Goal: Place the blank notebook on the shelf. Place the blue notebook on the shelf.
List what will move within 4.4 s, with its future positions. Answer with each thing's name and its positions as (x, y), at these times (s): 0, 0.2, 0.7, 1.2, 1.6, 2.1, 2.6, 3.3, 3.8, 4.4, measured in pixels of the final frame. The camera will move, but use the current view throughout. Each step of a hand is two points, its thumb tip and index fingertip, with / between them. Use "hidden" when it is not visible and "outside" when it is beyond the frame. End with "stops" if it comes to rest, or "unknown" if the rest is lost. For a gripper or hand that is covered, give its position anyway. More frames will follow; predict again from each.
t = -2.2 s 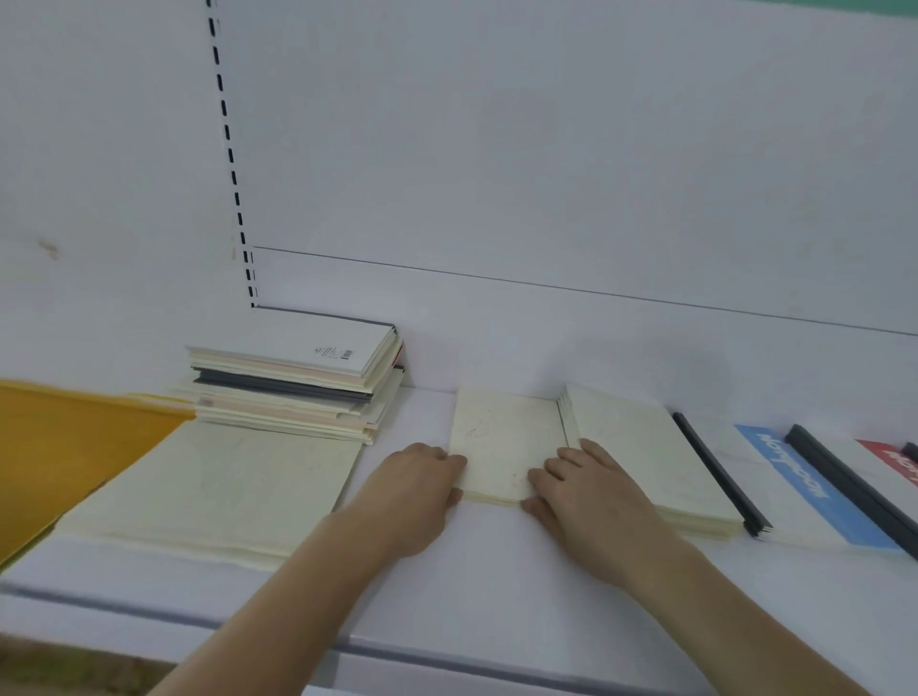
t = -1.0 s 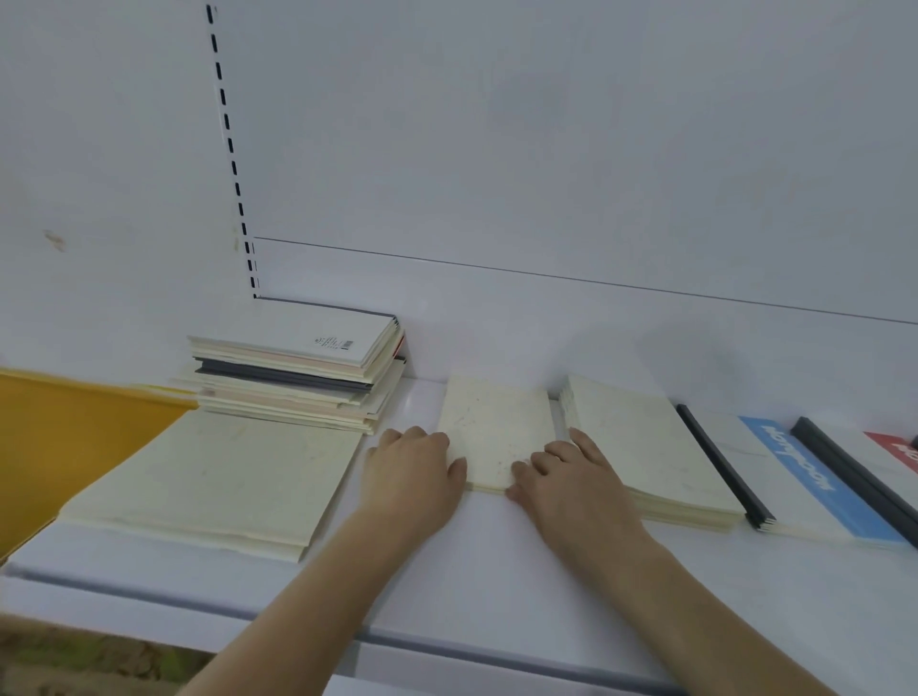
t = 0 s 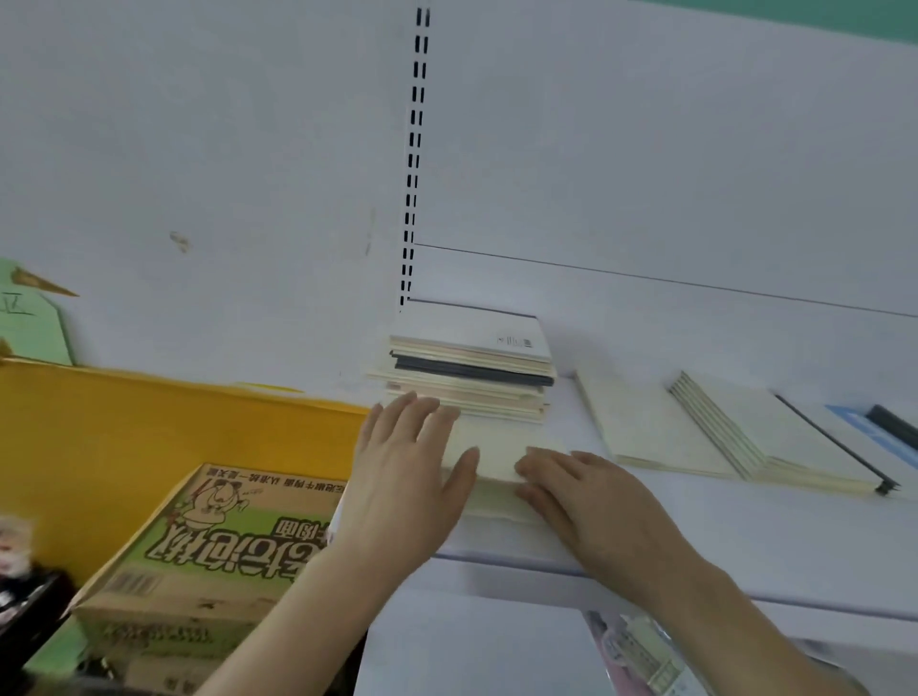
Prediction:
cream blank notebook: (480, 452) (475, 453) (428, 433) (393, 433) (430, 400) (538, 371) (617, 365) hidden hidden hidden
cream blank notebook: hidden hidden (520, 462) (509, 481) (618, 451) (591, 401) (681, 406) (643, 420) (656, 413) (650, 420)
left hand: (472, 448)/(456, 413) (482, 423)/(471, 439) (392, 435)/(399, 406) (354, 430)/(363, 390) (390, 400)/(397, 357) (582, 391)/(591, 379) (657, 386)/(651, 368) (615, 396)/(583, 402) (653, 454)/(623, 408) (636, 424)/(608, 391)
right hand: (524, 478)/(525, 474) (545, 451)/(548, 470) (504, 527)/(503, 482) (537, 549)/(546, 537) (707, 452)/(701, 465) (575, 510)/(580, 446) (732, 463)/(738, 401) (699, 427)/(700, 440) (709, 460)/(681, 428) (680, 436)/(661, 406)

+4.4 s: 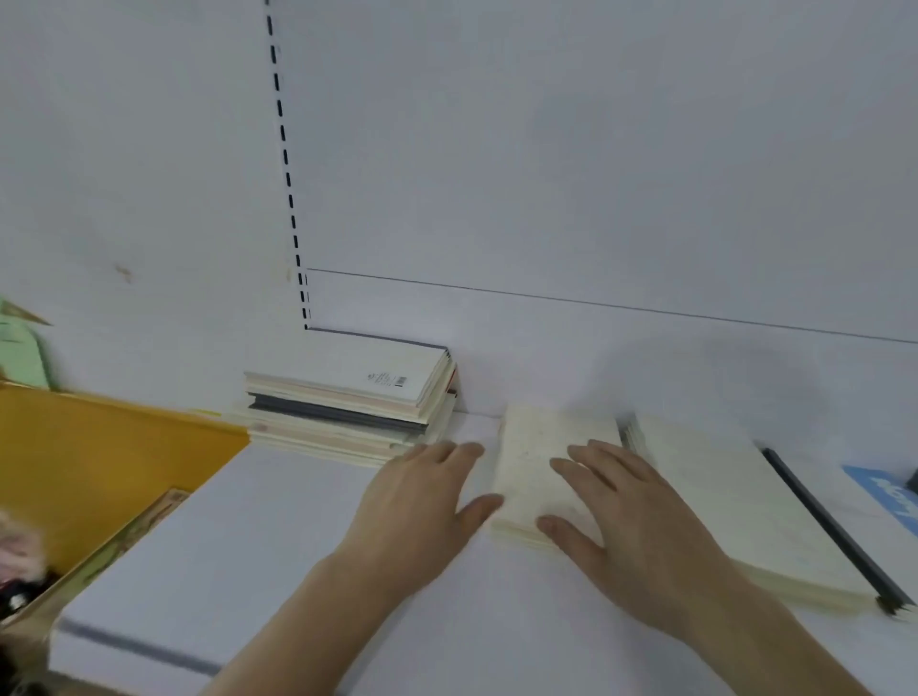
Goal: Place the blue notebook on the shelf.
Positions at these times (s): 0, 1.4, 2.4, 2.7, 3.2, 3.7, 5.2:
blue-striped notebook: (349, 364) (290, 327) (258, 362) (386, 386) outside hidden hidden
blue-striped notebook: hidden hidden (463, 365) (546, 432) outside outside (826, 523)
left hand: (500, 492)/(483, 445) (265, 358)/(257, 324) (255, 384)/(253, 340) (409, 471)/(413, 393) outside outside outside/(908, 529)
right hand: (545, 513)/(554, 466) (378, 347)/(354, 352) (462, 384)/(436, 429) (582, 505)/(540, 527) outside outside outside

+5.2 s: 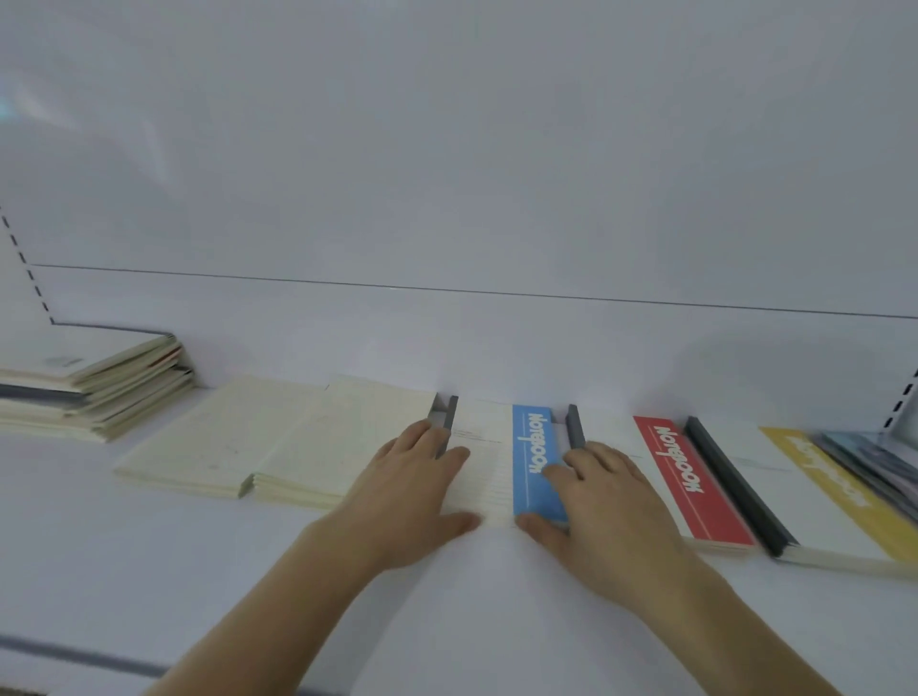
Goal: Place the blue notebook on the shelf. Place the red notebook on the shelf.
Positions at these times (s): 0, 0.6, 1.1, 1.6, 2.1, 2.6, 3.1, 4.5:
red-striped notebook: (79, 349) (79, 349) (79, 349) (79, 349) (65, 292) (36, 314) (38, 353) (271, 453)
red-striped notebook: hidden hidden hidden hidden outside outside outside (30, 586)
left hand: (482, 506)/(466, 447) (135, 515)/(164, 469) outside outside outside outside outside (97, 585)/(100, 461)
right hand: (518, 510)/(539, 470) (167, 554)/(234, 477) outside (16, 384)/(64, 372) outside outside (41, 393)/(17, 391) outside/(234, 669)

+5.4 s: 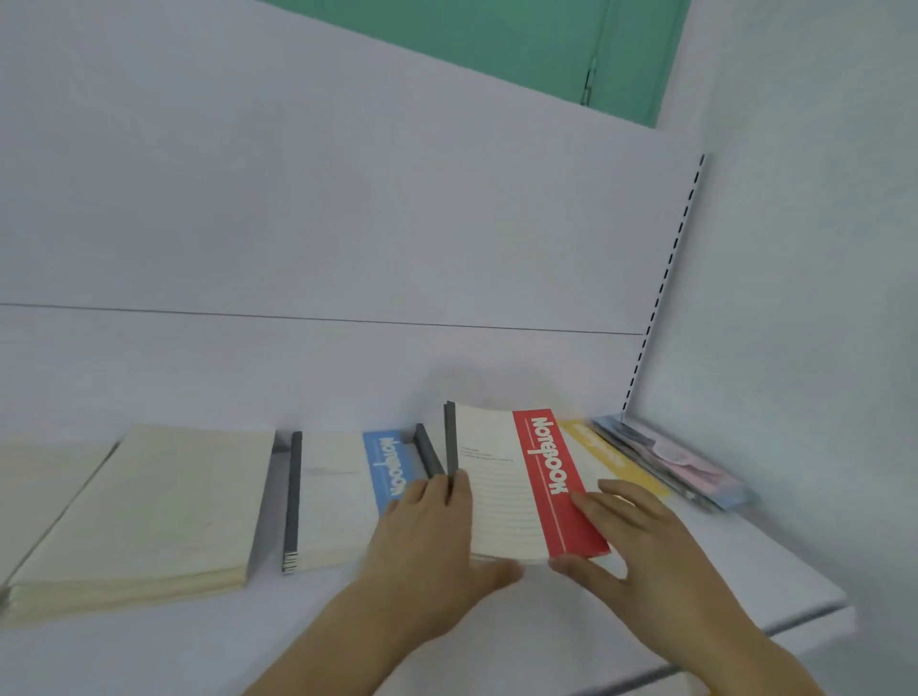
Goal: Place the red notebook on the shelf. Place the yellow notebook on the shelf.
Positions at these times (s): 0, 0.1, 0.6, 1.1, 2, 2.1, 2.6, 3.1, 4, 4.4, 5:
red-striped notebook: (519, 482) (511, 473) (498, 468) (500, 468) (484, 470) stops
left hand: (524, 550)/(473, 464) (511, 537)/(464, 455) (503, 517)/(456, 502) (498, 522)/(454, 488) outside outside outside outside outside outside outside
right hand: (551, 555)/(569, 499) (543, 542)/(547, 473) (543, 506)/(528, 475) (538, 514)/(525, 461) outside/(139, 604) outside outside outside outside outside outside

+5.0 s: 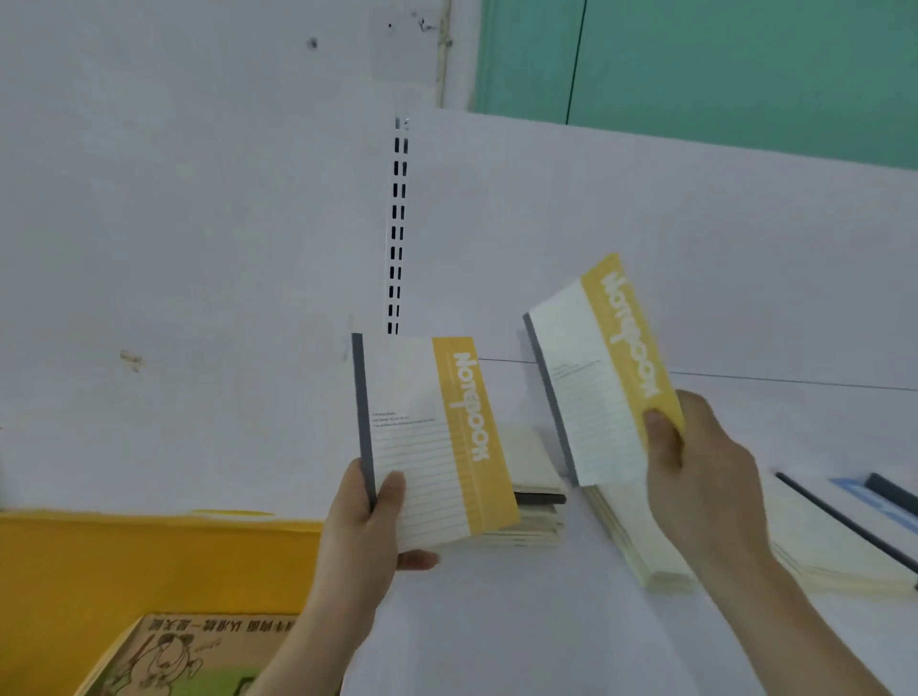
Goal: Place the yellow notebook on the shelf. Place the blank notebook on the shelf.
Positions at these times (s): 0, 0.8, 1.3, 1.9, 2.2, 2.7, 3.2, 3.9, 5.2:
yellow-striped notebook: (433, 438) (653, 473) outside hidden hidden hidden hidden hidden hidden
yellow-striped notebook: (602, 376) (830, 528) outside outside outside outside outside outside hidden
left hand: (396, 471)/(404, 454) (727, 559)/(738, 526) outside outside outside outside outside outside (849, 661)/(744, 583)
right hand: (655, 411)/(650, 405) (849, 574)/(862, 575) outside outside outside outside outside outside (916, 665)/(808, 548)

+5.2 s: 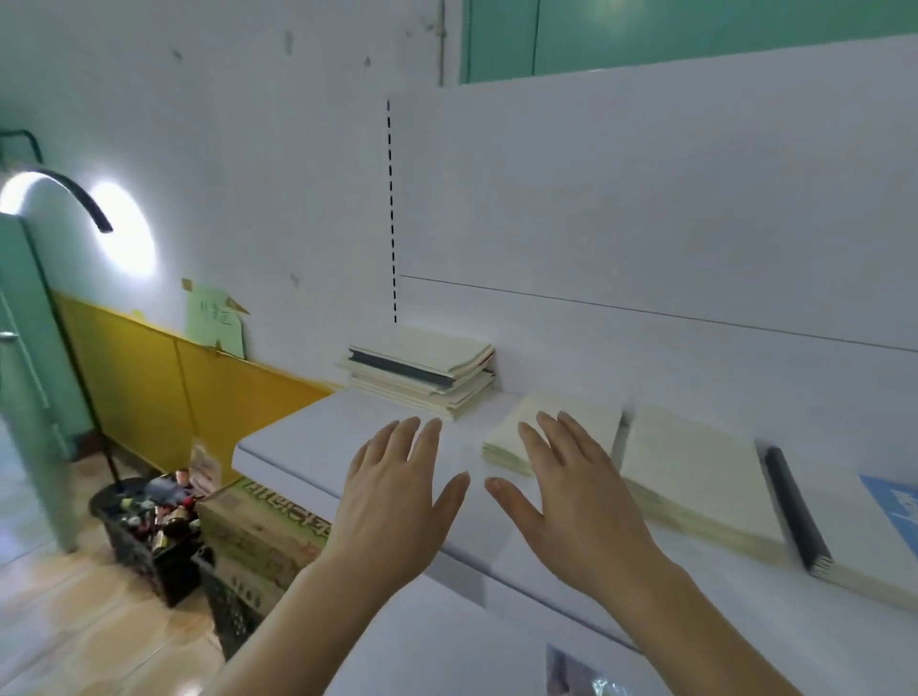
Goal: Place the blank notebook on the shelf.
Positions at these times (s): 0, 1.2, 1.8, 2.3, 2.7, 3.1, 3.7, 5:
cream blank notebook: (423, 349) (353, 315) (334, 327) (323, 315) (335, 304) (429, 343) hidden hidden
cream blank notebook with speckles: hidden hidden (411, 338) (349, 294) (376, 318) (476, 377) (543, 414) (538, 402)
left hand: (468, 465)/(437, 406) (365, 348)/(369, 333) (324, 342)/(333, 329) (340, 330)/(349, 312) (373, 343)/(381, 322) (457, 377)/(463, 378) (517, 410)/(504, 419) (436, 371)/(434, 362)
right hand: (497, 473)/(522, 411) (363, 374)/(380, 367) (428, 364)/(430, 372) (360, 341)/(374, 340) (365, 381)/(387, 359) (505, 411)/(544, 392) (561, 431)/(592, 451) (467, 375)/(487, 368)

